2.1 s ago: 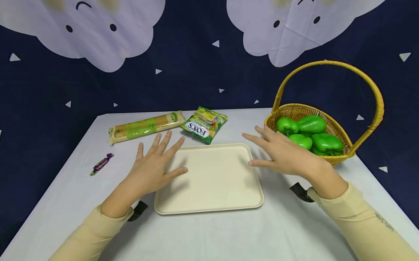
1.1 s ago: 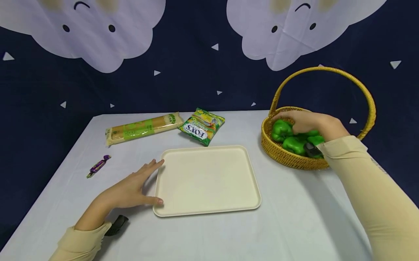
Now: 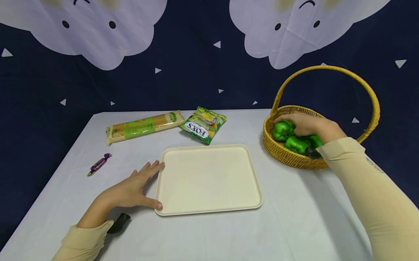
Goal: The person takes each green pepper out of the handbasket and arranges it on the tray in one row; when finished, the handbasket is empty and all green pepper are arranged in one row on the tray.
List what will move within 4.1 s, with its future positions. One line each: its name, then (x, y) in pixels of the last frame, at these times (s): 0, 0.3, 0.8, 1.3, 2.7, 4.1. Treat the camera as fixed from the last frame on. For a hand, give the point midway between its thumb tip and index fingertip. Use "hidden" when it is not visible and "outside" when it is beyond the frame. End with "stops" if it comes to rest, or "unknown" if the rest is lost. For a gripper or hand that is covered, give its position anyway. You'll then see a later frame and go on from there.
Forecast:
green bell pepper: (283, 130) (282, 130) (282, 130) (282, 130) (279, 125) (255, 118)
right hand: (287, 127) (286, 127) (286, 126) (285, 128) (284, 125) (259, 116)

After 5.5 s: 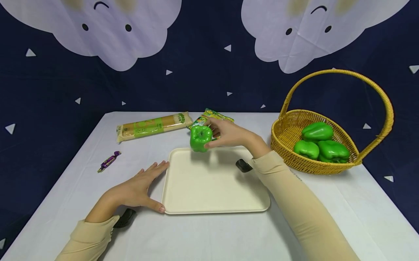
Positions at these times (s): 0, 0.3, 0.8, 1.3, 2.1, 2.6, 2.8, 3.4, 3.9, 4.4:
green bell pepper: (201, 138) (193, 143) (186, 148) (183, 149) stops
right hand: (205, 137) (196, 142) (189, 147) (186, 147) (184, 148) (192, 142) (202, 137) (255, 114) (291, 127) (305, 140)

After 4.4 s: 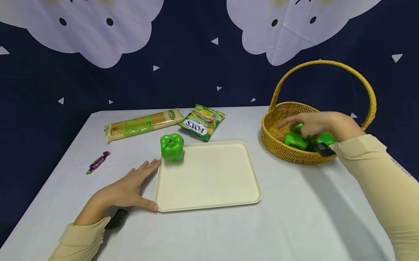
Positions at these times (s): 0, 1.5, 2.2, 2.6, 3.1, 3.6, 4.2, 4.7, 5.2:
green bell pepper: (296, 141) (294, 140) (290, 139) (288, 139) (286, 133) (282, 123) (262, 118) (239, 121) (221, 128)
right hand: (294, 132) (300, 138) (293, 139) (290, 138) (288, 129) (285, 121) (268, 116) (245, 120) (228, 128)

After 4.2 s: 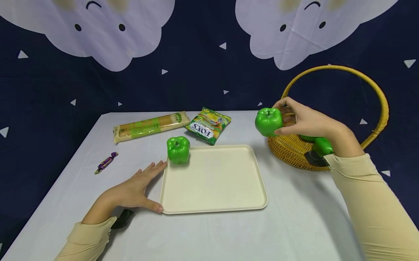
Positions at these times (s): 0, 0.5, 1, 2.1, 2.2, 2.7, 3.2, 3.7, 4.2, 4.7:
green bell pepper: (269, 122) (246, 124) (228, 131) (210, 144) (209, 145) (207, 147) stops
right hand: (275, 120) (252, 124) (234, 131) (216, 144) (215, 145) (213, 146) (212, 146) (212, 145) (230, 132) (269, 111)

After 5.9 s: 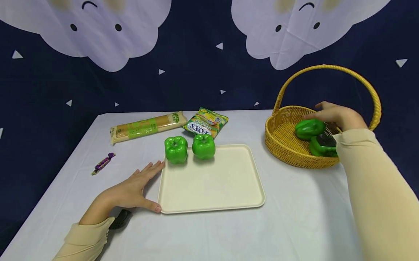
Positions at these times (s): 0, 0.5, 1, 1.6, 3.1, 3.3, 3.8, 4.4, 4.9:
green bell pepper: (310, 128) (308, 128) (306, 128) (297, 128) (292, 125) (293, 124) (293, 121) (285, 120) (271, 122)

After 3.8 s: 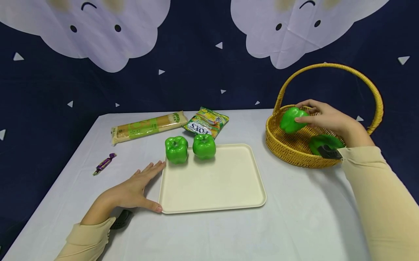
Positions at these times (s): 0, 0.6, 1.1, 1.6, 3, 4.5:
green bell pepper: (293, 120) (285, 120) (271, 122) (252, 132) (229, 143) (230, 146)
right hand: (296, 112) (286, 113) (272, 117) (254, 128) (232, 141) (232, 145)

